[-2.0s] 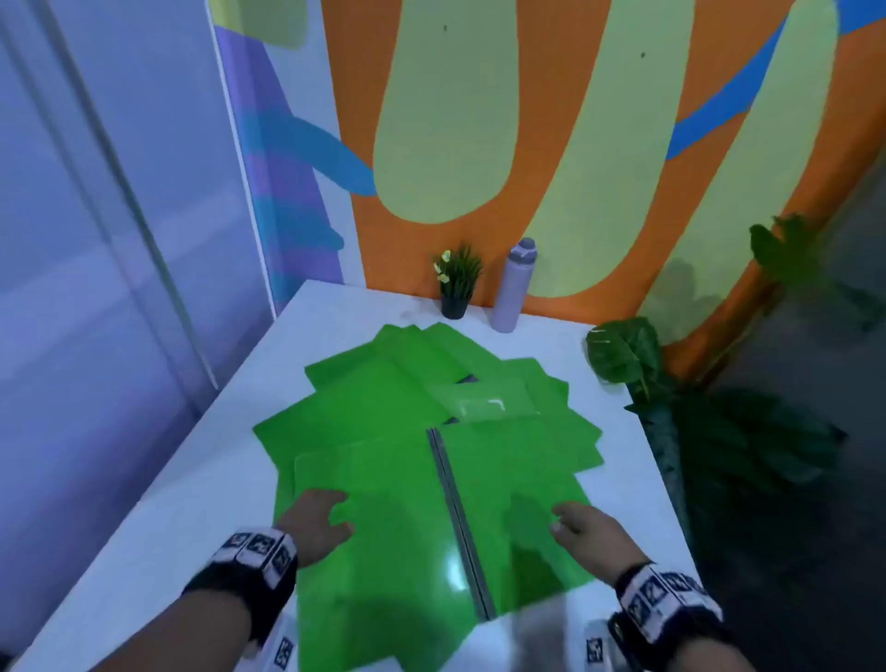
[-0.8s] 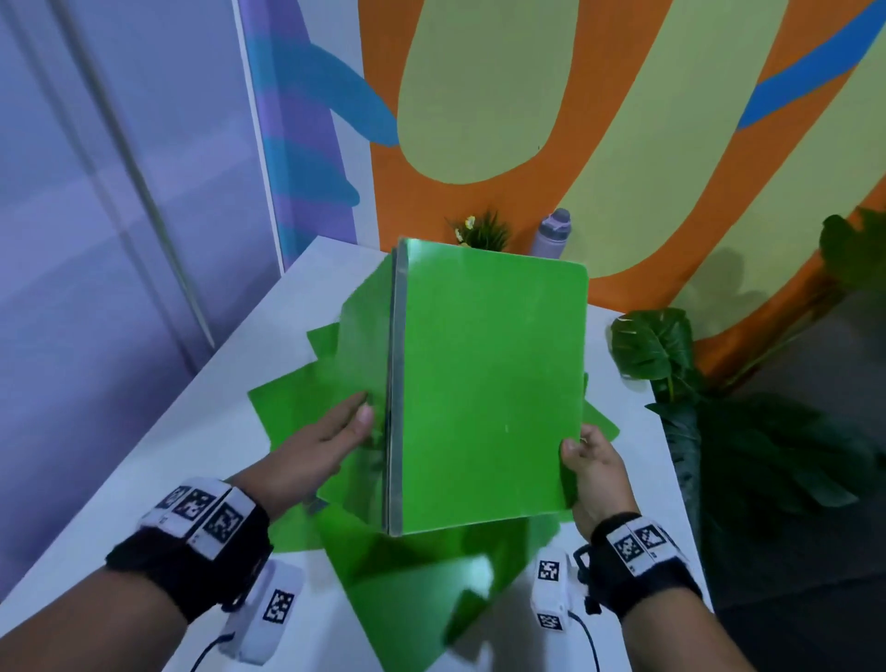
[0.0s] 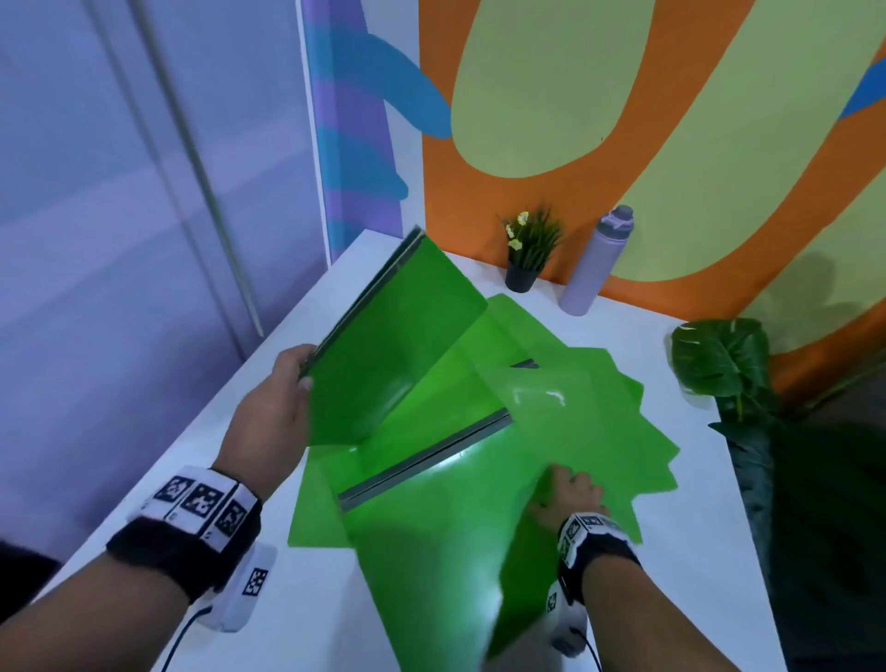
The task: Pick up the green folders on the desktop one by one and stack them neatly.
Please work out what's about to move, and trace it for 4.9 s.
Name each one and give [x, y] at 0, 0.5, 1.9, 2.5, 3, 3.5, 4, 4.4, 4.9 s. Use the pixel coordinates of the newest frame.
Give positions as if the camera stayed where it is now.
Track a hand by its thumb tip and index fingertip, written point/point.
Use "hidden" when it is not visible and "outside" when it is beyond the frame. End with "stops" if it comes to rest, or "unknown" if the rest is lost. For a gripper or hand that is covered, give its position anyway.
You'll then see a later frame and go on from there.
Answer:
green folder: [388, 339] [427, 333] hidden hidden hidden hidden hidden hidden hidden
green folder: [443, 499] [444, 457] hidden hidden hidden hidden hidden hidden hidden
green folder: [316, 513] [316, 513] [316, 513] [316, 513] [316, 513] [316, 513] [316, 513] [316, 513] [318, 417]
stack of green folders: hidden hidden [379, 471] [416, 500] [504, 539] [474, 551] [442, 555] [444, 554] [507, 447]
left hand: [305, 382]/[312, 351] [354, 385]/[365, 360] [320, 464]/[304, 437] [355, 480]/[357, 457] [359, 525]/[337, 492] [346, 522]/[339, 494] [348, 534]/[342, 491] [352, 541]/[341, 493] [378, 462]/[352, 416]
right hand: [529, 509]/[550, 471] [563, 435]/[571, 428] [551, 482]/[578, 452] [516, 503]/[545, 492] [572, 545]/[609, 530] [545, 559]/[581, 547] [509, 533]/[541, 513] [511, 536]/[540, 517] [584, 464]/[619, 435]

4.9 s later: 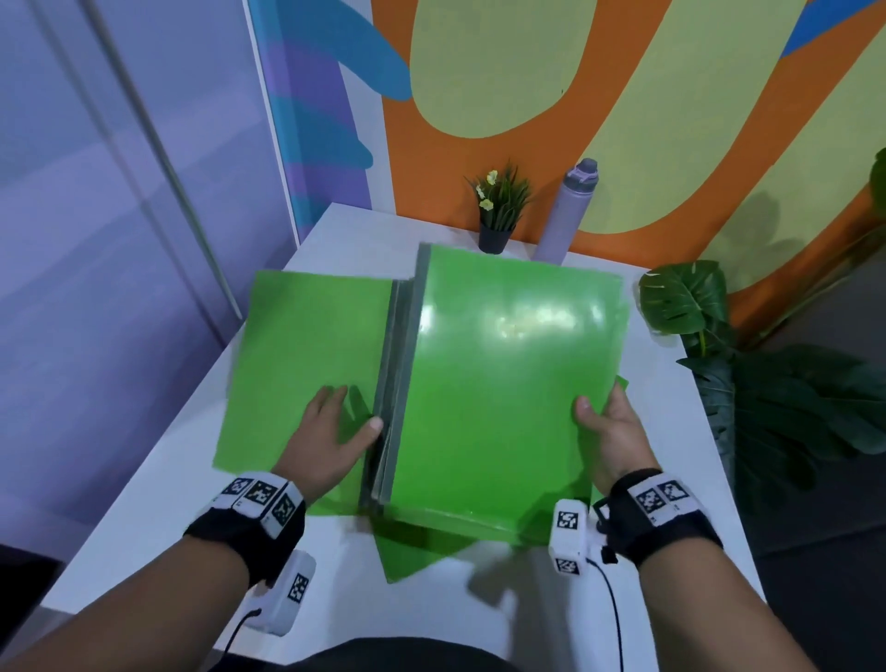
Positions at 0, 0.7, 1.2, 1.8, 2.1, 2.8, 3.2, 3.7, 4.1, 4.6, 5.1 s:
green folder: [318, 381] [356, 364] hidden hidden hidden hidden hidden hidden hidden hidden hidden
green folder: [459, 359] [459, 359] [459, 359] [459, 359] [514, 324] hidden hidden hidden hidden hidden hidden
green folder: hidden hidden hidden hidden [477, 476] [477, 476] [477, 476] [477, 476] [473, 423] [481, 422] [515, 266]
stack of green folders: [498, 395] [474, 366] [438, 372] [347, 423] [367, 360] [414, 348] [419, 374] [382, 399] [318, 396] [348, 396] [327, 353]
left hand: [380, 419]/[347, 381] [369, 377]/[380, 350] [358, 371]/[349, 353] [267, 413]/[270, 395] [265, 365]/[278, 347] [314, 354]/[311, 330] [331, 391]/[328, 349] [302, 409]/[302, 388] [246, 408]/[251, 387] [269, 410]/[273, 380] [267, 356]/[261, 360]
right hand: [571, 400]/[600, 372] [545, 369]/[571, 342] [529, 381]/[553, 333] [540, 453]/[551, 438] [581, 342]/[566, 327] [537, 322]/[544, 282] [501, 385]/[520, 340] [521, 452]/[498, 425] [477, 467]/[486, 456] [494, 471]/[493, 467] [570, 346]/[569, 350]

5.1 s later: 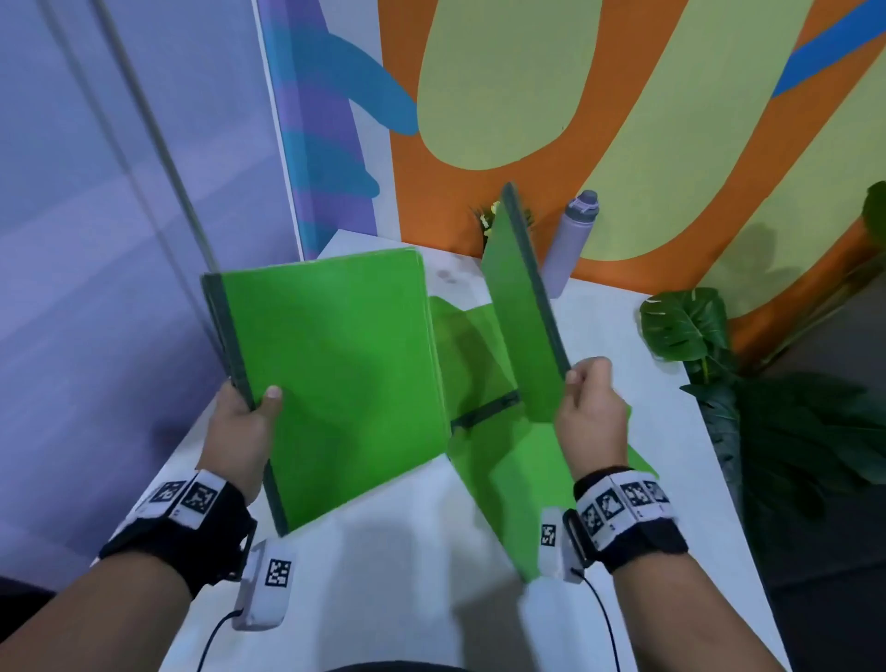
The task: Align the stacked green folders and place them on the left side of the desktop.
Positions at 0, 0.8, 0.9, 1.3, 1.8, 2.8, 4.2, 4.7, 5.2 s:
green folder: [526, 305] [432, 428] [440, 423] hidden hidden hidden hidden hidden hidden
green folder: [498, 436] [498, 436] [498, 436] [498, 436] [498, 436] [393, 474] hidden hidden hidden
stack of green folders: [335, 381] [387, 405] [422, 407] [499, 383] [610, 387] [522, 457] [488, 422] [431, 395] [361, 396]
left hand: [276, 385]/[270, 389] [351, 416]/[342, 405] [348, 412]/[347, 396] [390, 370]/[401, 356] [461, 460]/[455, 425] [349, 507]/[333, 484] [348, 446]/[358, 442] [345, 397]/[341, 373] [288, 413]/[279, 381]
right hand: [576, 376]/[575, 380] [444, 488]/[429, 478] [504, 452]/[518, 392] [555, 399]/[598, 388] [656, 431]/[676, 402] [586, 473]/[595, 472] [562, 439]/[576, 437] [521, 404]/[512, 396] [555, 504]/[580, 491]

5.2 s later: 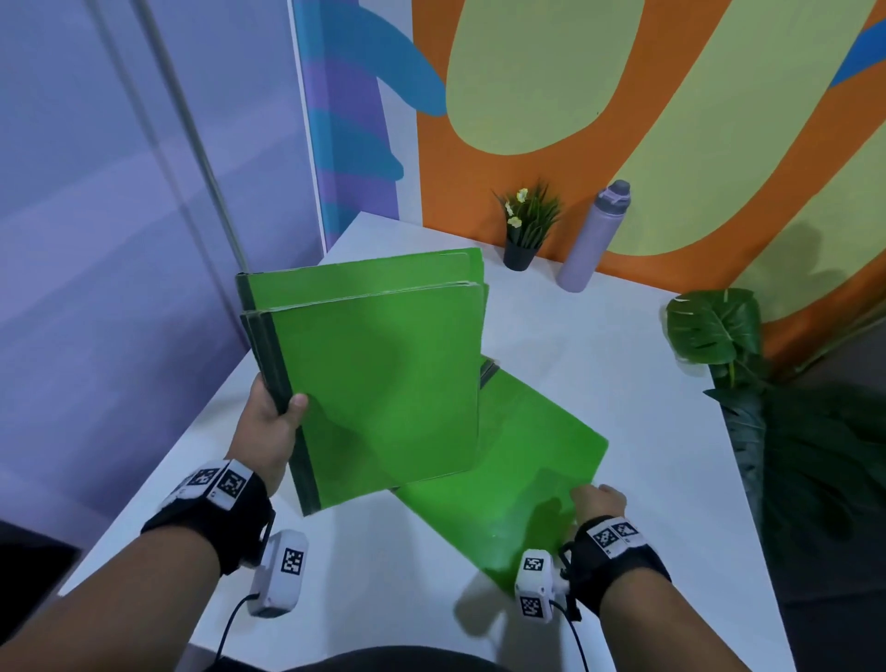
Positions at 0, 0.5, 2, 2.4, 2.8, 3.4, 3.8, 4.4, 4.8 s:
green folder: [505, 464] [507, 463] [476, 348] [452, 413] hidden hidden hidden hidden hidden
stack of green folders: [374, 381] [371, 380] [303, 351] [442, 399] [462, 409] [458, 425] [459, 426] [454, 424] [445, 368]
left hand: [301, 393]/[294, 361] [300, 396]/[291, 366] [269, 362]/[261, 348] [349, 386]/[358, 370] [393, 426]/[377, 369] [372, 428]/[346, 325] [382, 435]/[368, 371] [377, 456]/[376, 415] [362, 390]/[356, 357]
right hand: [564, 501]/[591, 490] [549, 484]/[574, 489] [549, 375]/[546, 346] [524, 420]/[537, 396] [533, 432]/[545, 392] [558, 411]/[575, 355] [548, 415]/[561, 381] [543, 437]/[536, 430] [519, 416]/[518, 397]

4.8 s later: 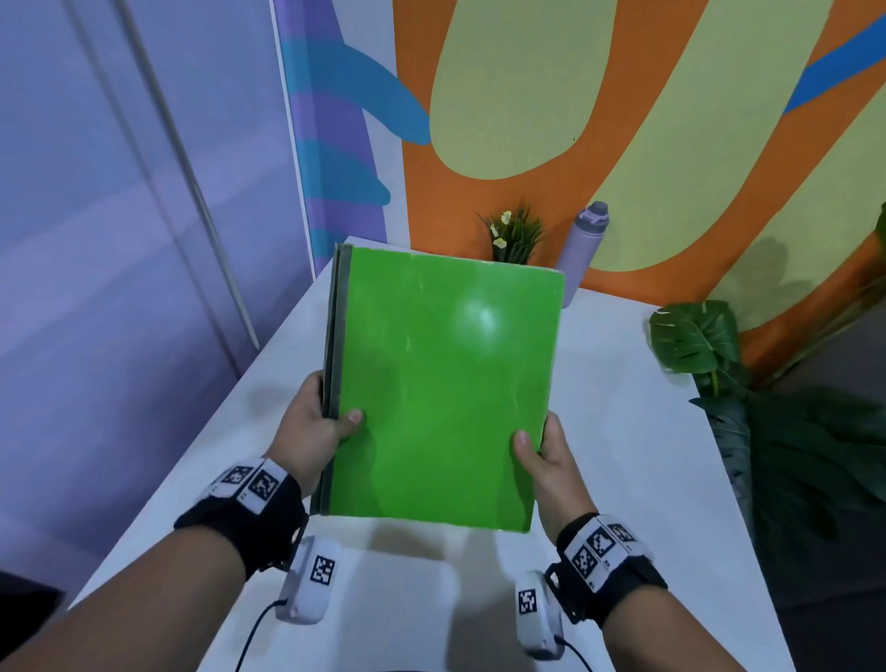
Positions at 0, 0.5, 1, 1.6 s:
stack of green folders: [440, 388] [441, 334] [391, 339] [369, 350]
left hand: [360, 414]/[353, 381] [348, 395]/[321, 411] [357, 402]/[339, 369] [357, 383]/[355, 397]
right hand: [515, 433]/[513, 414] [507, 384]/[501, 367] [491, 442]/[491, 429] [506, 556]/[506, 511]

